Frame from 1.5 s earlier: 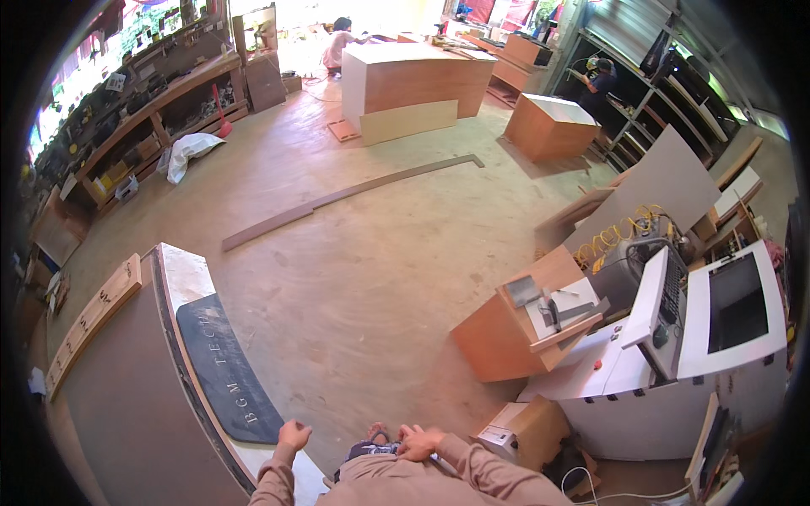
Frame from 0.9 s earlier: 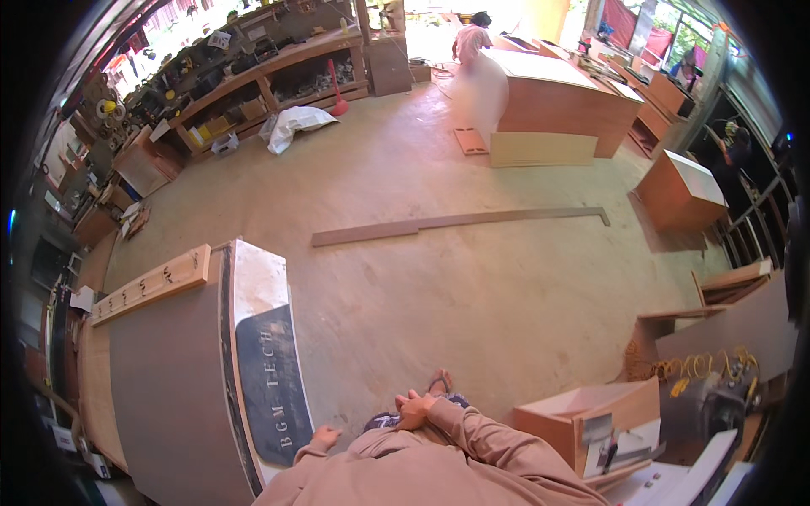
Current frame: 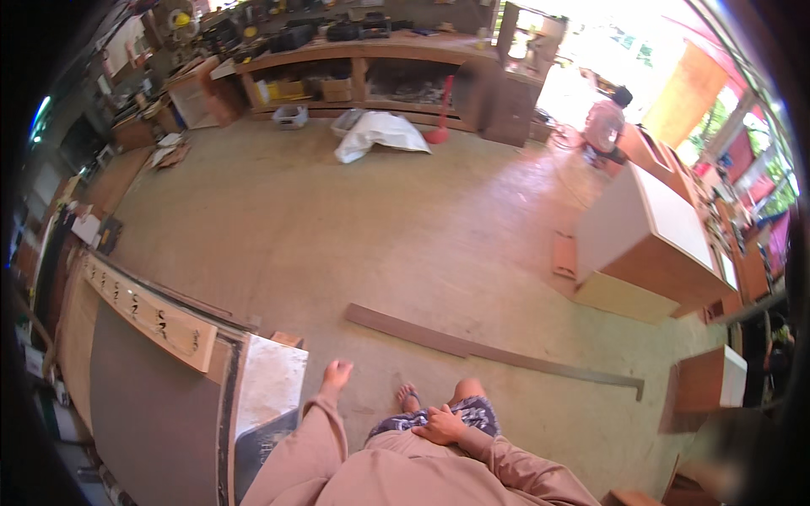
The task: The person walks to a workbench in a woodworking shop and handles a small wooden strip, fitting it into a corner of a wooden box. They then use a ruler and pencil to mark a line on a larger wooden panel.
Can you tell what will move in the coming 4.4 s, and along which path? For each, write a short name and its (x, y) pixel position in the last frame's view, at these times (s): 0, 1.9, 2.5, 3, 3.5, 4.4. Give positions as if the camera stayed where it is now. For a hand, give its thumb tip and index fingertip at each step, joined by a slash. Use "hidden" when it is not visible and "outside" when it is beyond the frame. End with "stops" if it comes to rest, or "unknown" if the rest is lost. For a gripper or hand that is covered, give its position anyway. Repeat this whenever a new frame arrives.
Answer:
left hand: (353, 365)/(347, 366) (211, 190)/(211, 195) (169, 192)/(171, 198) (130, 173)/(129, 178) (127, 190)/(127, 193) (92, 170)/(92, 170)
right hand: (411, 434)/(429, 432) (231, 130)/(238, 130) (200, 145)/(206, 146) (179, 152)/(183, 151) (144, 154)/(147, 154) (129, 145)/(129, 146)

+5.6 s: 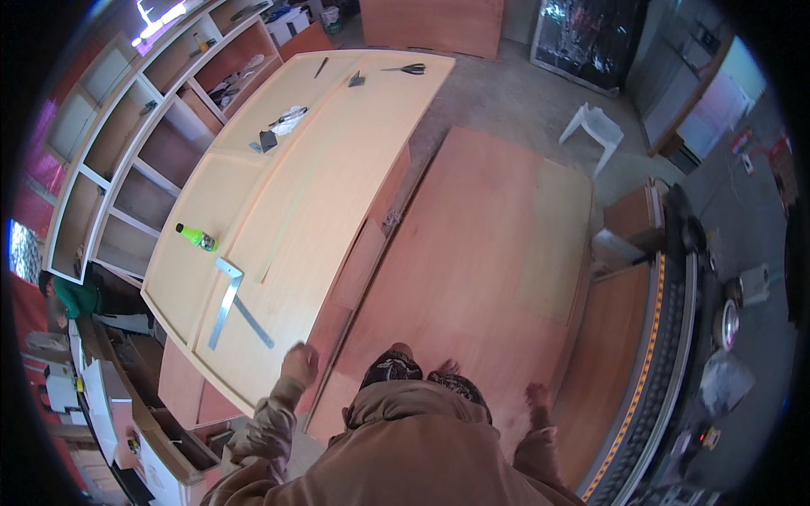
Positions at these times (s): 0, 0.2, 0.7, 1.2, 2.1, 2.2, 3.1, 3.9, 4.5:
long thin wood-veneer edge banding strip: (286, 225) (286, 225) (286, 225) (286, 225) (286, 225) (316, 228) (393, 131) (435, 104) (449, 103)
left hand: (314, 355)/(313, 356) (327, 256)/(327, 252) (357, 114)/(344, 114) (438, 72)/(434, 65) (359, 99)/(353, 100) (360, 110)/(352, 112) (425, 25)/(421, 27) (465, 3)/(455, 5) (477, 6)/(468, 4)
right hand: (531, 382)/(527, 388) (571, 300)/(571, 304) (531, 277)/(526, 286) (549, 178)/(546, 185) (563, 104)/(563, 108) (563, 86)/(563, 89) (428, 12)/(423, 12) outside outside

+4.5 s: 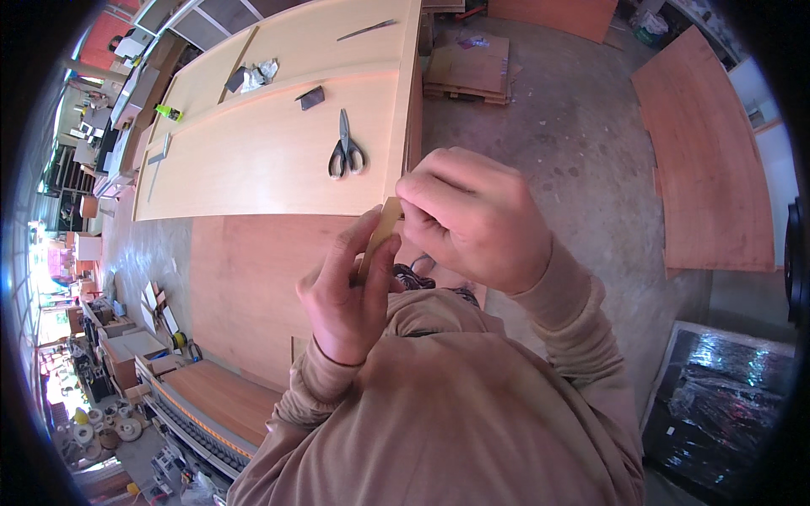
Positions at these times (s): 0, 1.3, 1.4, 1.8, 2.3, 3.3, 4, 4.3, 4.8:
long thin wood-veneer edge banding strip: (383, 228) (453, 173) (464, 162) (489, 125) (532, 53) outside outside outside outside
left hand: (390, 245)/(376, 213) (432, 175)/(482, 193) (449, 165)/(492, 184) (484, 135)/(505, 157) (536, 87)/(551, 109) (536, 16)/(531, 13) outside outside outside
right hand: (412, 210)/(416, 199) (487, 165)/(477, 127) (508, 150)/(496, 117) (534, 107)/(521, 100) (539, 71)/(538, 69) outside outside outside outside

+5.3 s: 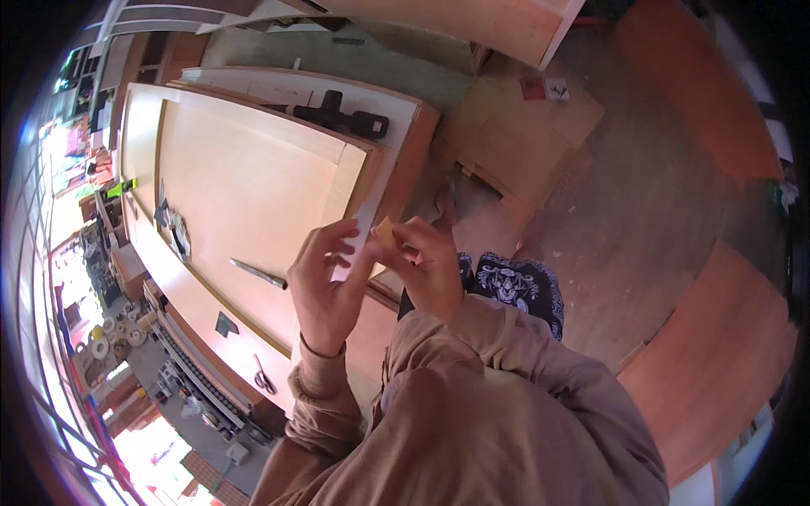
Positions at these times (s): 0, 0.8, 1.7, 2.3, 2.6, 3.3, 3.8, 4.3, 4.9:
long thin wood-veneer edge banding strip: (387, 235) (356, 213) stops
left hand: (368, 246)/(357, 230) (355, 177)/(356, 160) (353, 171)/(356, 154) (353, 169)/(353, 156) (364, 163)/(358, 153) (358, 177)/(363, 141) (344, 178)/(362, 147) (348, 178)/(365, 147) (354, 190)/(368, 147)
right hand: (374, 249)/(378, 236) (329, 268)/(353, 222) (330, 254)/(356, 213) (333, 255)/(361, 214) (334, 252)/(361, 210) (329, 255)/(358, 214) stops

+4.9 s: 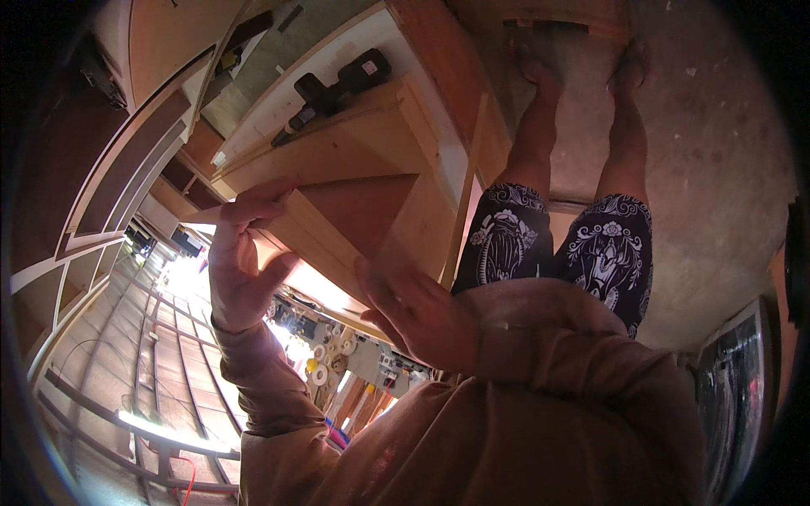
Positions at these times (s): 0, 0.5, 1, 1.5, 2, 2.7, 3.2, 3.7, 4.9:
long thin wood-veneer edge banding strip: (348, 276) (330, 260) (328, 256) (324, 249) (345, 266) (351, 284) (414, 295) (378, 299) (373, 324)
left hand: (312, 262)/(274, 205) (330, 287)/(278, 206) (321, 270)/(274, 202) (288, 241)/(267, 203) (301, 219)/(249, 190) (391, 302)/(368, 308) (457, 298)/(435, 308) (428, 316)/(401, 329) (390, 340)/(383, 347)
right hand: (366, 321)/(357, 266) (347, 320)/(338, 266) (342, 299)/(331, 264) (341, 299)/(331, 259) (337, 227)/(319, 197) (303, 229)/(271, 248) (331, 214)/(317, 239) (287, 213)/(278, 240) (304, 271)/(302, 298)

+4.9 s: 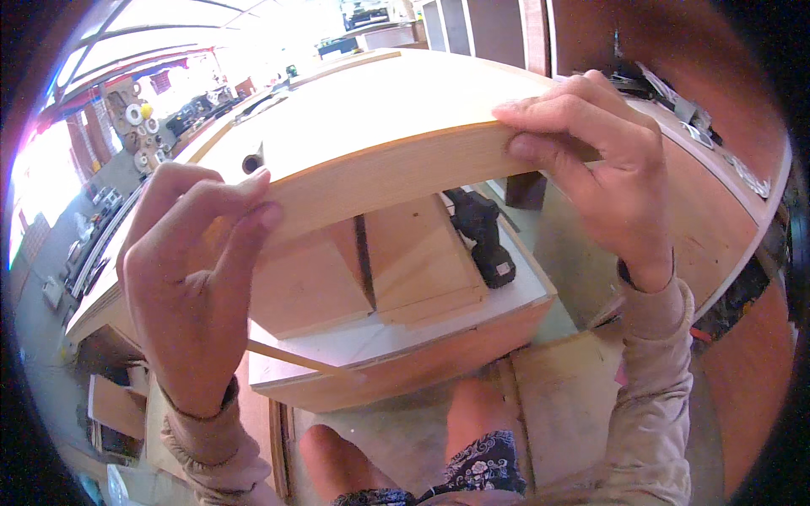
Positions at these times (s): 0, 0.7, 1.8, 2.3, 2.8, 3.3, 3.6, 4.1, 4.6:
long thin wood-veneer edge banding strip: (342, 187) (315, 193) (288, 211) (302, 199) (241, 234) (270, 215) (289, 208) (252, 221) (349, 185)
left hand: (261, 209)/(253, 185) (286, 189)/(277, 159) (518, 176)/(535, 109) (521, 171)/(531, 108) (572, 121)/(531, 113) (547, 138)/(527, 101) (544, 134)/(532, 102) (534, 138)/(531, 96) (545, 129)/(539, 100)
right hand: (527, 144)/(509, 114) (354, 170)/(361, 159) (571, 148)/(567, 112) (560, 169)/(564, 120) (567, 174)/(572, 112) (569, 168)/(580, 108) (616, 160)/(632, 102) (599, 141)/(595, 97) (567, 154)/(600, 114)

